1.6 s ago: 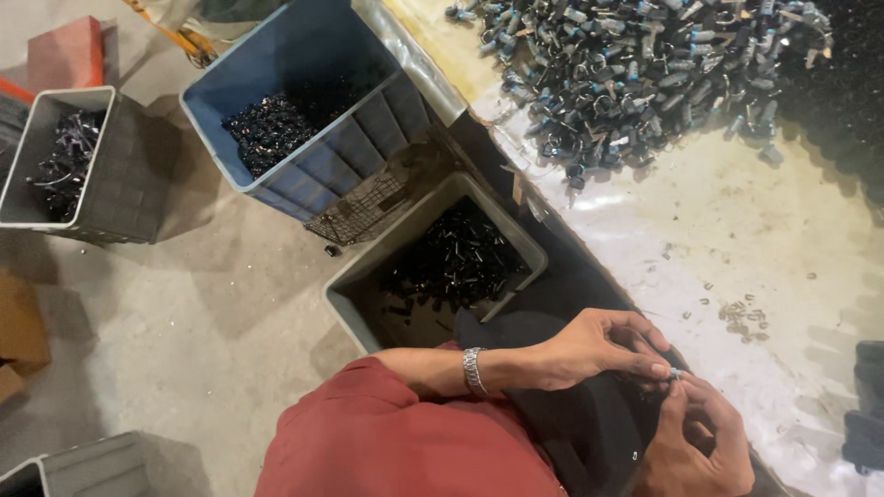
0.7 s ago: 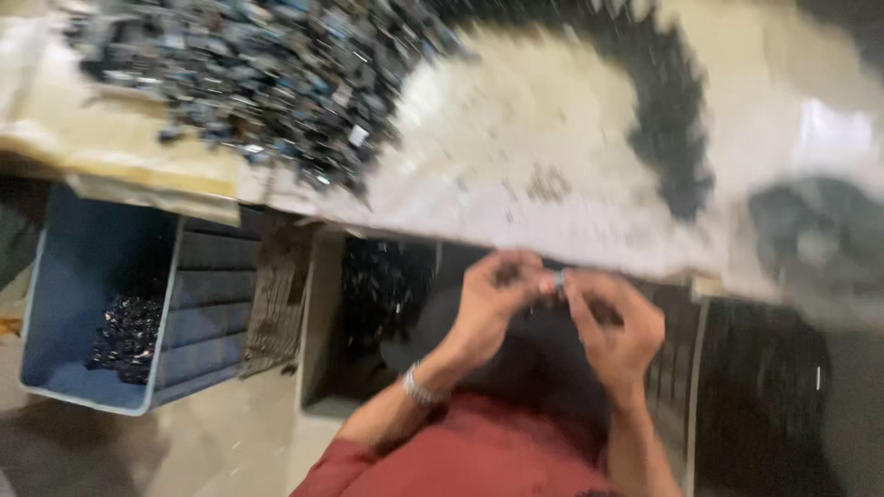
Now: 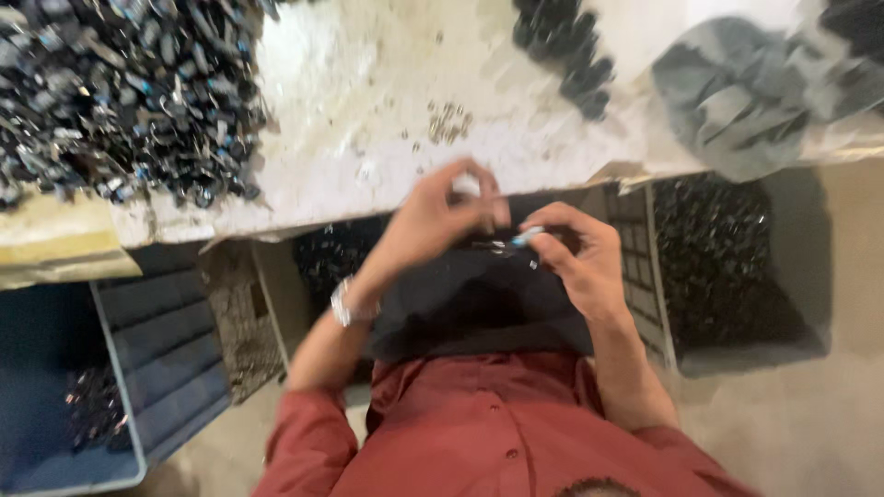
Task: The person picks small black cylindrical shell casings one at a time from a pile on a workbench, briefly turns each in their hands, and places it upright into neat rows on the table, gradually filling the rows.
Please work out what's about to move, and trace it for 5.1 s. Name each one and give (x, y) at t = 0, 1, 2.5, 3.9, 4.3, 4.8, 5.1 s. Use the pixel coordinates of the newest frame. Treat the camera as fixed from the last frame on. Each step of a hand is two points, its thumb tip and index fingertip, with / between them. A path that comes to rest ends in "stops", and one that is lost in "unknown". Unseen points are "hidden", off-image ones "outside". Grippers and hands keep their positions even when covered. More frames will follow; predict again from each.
grey and blue plastic insert: (522, 239) (510, 266) hidden hidden hidden hidden hidden
left hand: (487, 193)/(484, 180) (475, 250)/(490, 233) (213, 128)/(212, 122) outside outside outside outside
right hand: (532, 237)/(530, 227) (488, 273)/(488, 260) (503, 87)/(502, 69) (529, 111)/(531, 102) (530, 116)/(529, 109) (523, 122)/(517, 101) (520, 111)/(513, 95)

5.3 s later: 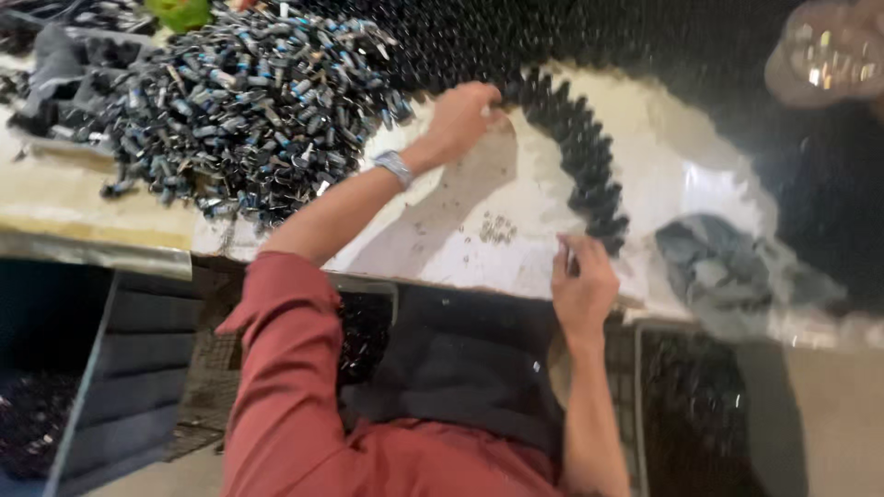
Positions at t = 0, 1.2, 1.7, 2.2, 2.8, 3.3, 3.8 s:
crumpled grey plastic bag: (725, 276) (785, 264) hidden hidden hidden hidden hidden
batch of black cylindrical casings: hidden hidden hidden hidden (820, 257) (756, 189) (687, 142)
left hand: (501, 112)/(498, 100) (475, 121)/(476, 104) (474, 149)/(481, 141) (372, 209)/(377, 197) (373, 194)/(380, 186) (425, 136)/(426, 125) (418, 49)/(407, 47)
right hand: (566, 250)/(564, 237) (694, 276)/(716, 254) unknown

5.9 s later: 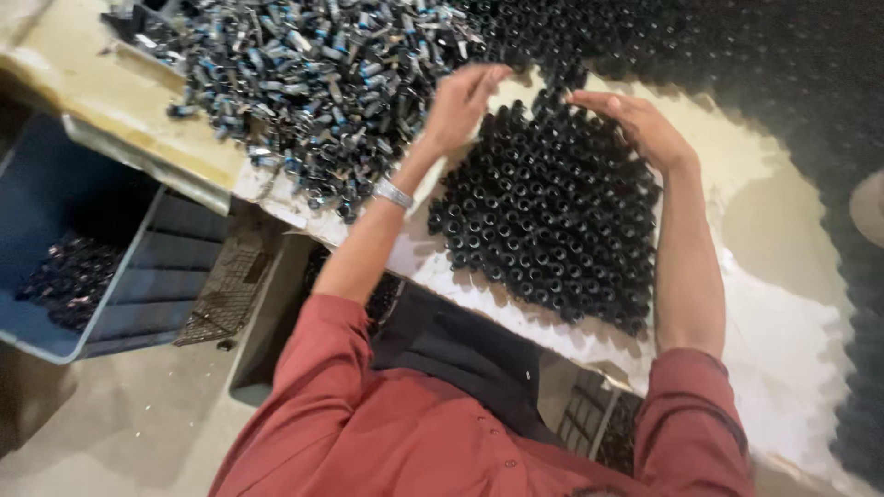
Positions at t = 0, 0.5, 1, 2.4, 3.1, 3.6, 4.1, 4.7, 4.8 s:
batch of black cylindrical casings: (552, 214) (495, 289) stops
grey and blue plastic insert: hidden hidden hidden (465, 334) (461, 362) (480, 359) (465, 365) hidden hidden
black cylindrical casing: hidden hidden hidden hidden hidden (425, 242) (475, 356) hidden hidden
right hand: (607, 98)/(575, 97) (648, 216)/(640, 195) (486, 345)/(501, 318) (477, 338)/(482, 337) (473, 360)/(472, 350) (485, 373)/(486, 349) (468, 377)/(478, 369) (479, 350)/(495, 327) (489, 338)/(499, 331)

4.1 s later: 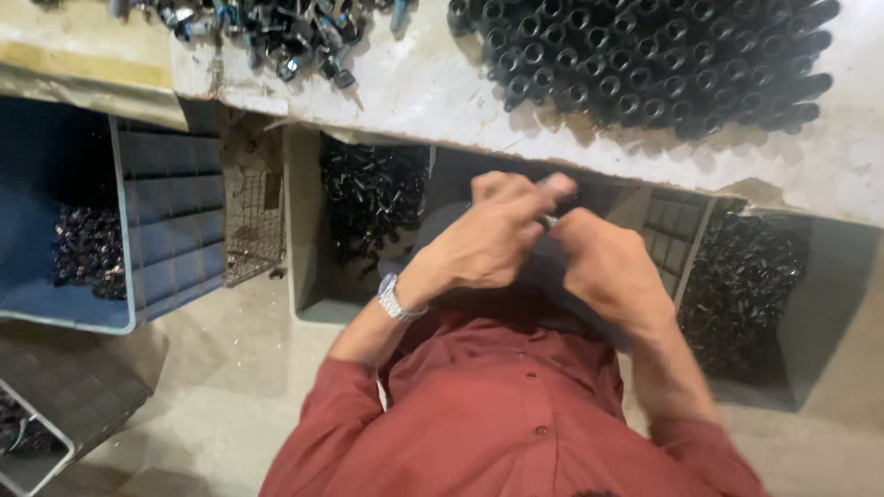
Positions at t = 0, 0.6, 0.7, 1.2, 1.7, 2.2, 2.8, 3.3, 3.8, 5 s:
grey and blue plastic insert: hidden hidden hidden (432, 135) (528, 206) (550, 209) (570, 218) (582, 202) (564, 216) hidden
black cylindrical casing: hidden hidden hidden hidden hidden hidden (513, 94) (558, 201) (536, 210) hidden
left hand: (527, 229)/(565, 189) (373, 189)/(375, 161) (382, 149)/(382, 129) (441, 136)/(437, 124) (511, 198)/(523, 200) (537, 212)/(536, 205) (522, 126)/(504, 106) (544, 220)/(565, 175) (535, 221)/(516, 166) (349, 90)/(339, 65)
right hand: (557, 234)/(568, 221) (564, 196)/(584, 158) (577, 176)/(593, 161) (582, 199)/(582, 190) (566, 210)/(569, 203) (558, 215)/(569, 209) (574, 220)/(580, 204) (597, 217)/(594, 198) (572, 227)/(597, 222) (594, 153)/(597, 143)

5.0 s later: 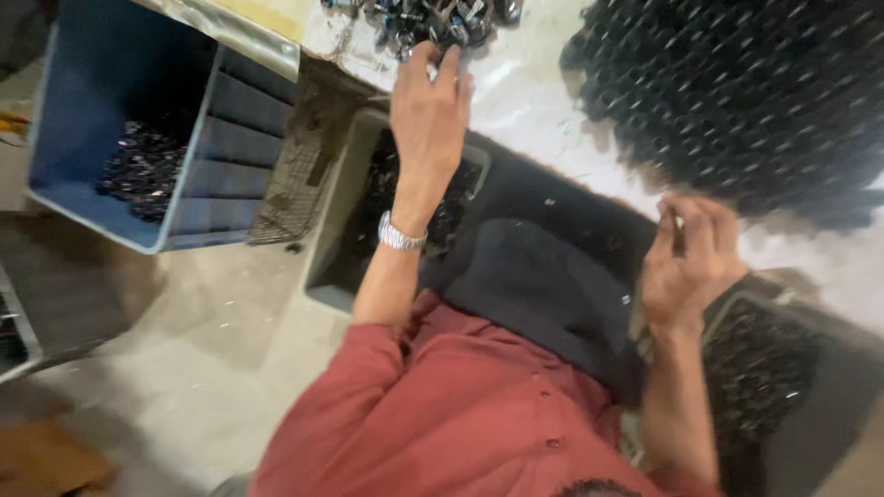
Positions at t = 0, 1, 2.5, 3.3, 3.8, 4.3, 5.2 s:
grey and blue plastic insert: hidden (612, 205) (623, 244) (661, 259) (595, 255) hidden hidden
black cylindrical casing: hidden hidden hidden (562, 63) (612, 241) hidden hidden
left hand: (458, 92)/(458, 69) (588, 222)/(594, 199) (611, 261)/(617, 242) (571, 83)/(570, 55) (580, 259)/(625, 212) (470, 182)/(485, 164) (512, 67)/(499, 56)
right hand: (659, 207)/(665, 198) (621, 208)/(628, 211) (637, 244)/(652, 248) (674, 259)/(665, 238) (596, 275)/(597, 271) (604, 229)/(634, 192) (638, 227)/(646, 222)

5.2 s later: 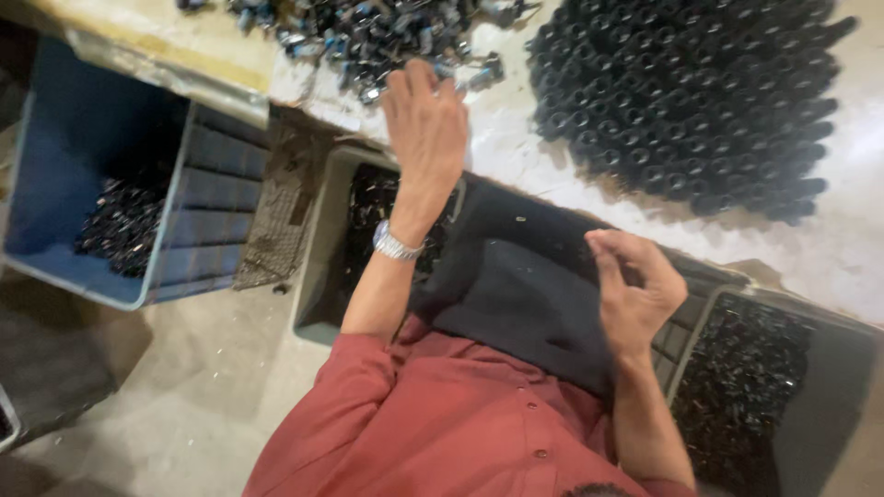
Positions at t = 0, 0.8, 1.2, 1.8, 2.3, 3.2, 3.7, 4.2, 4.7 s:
grey and blue plastic insert: hidden (578, 251) (583, 275) (604, 252) (567, 273) hidden hidden hidden hidden
grey and blue plastic insert: hidden hidden hidden hidden hidden hidden (543, 193) (576, 225) (578, 232)
left hand: (465, 99)/(452, 90) (564, 257)/(573, 253) (545, 189)/(540, 188) (575, 251)/(575, 221) (558, 274)/(584, 249) (490, 111)/(482, 92) (537, 194)/(550, 184) (571, 246)/(569, 219) (569, 252)/(571, 227)
right hand: (599, 237)/(605, 231) (590, 258)/(602, 254) (595, 272)/(599, 259) (617, 266)/(615, 251) (565, 285)/(564, 278) (615, 212)/(620, 205) (605, 221)/(602, 211) (608, 228)/(610, 223) (595, 233)/(602, 230)

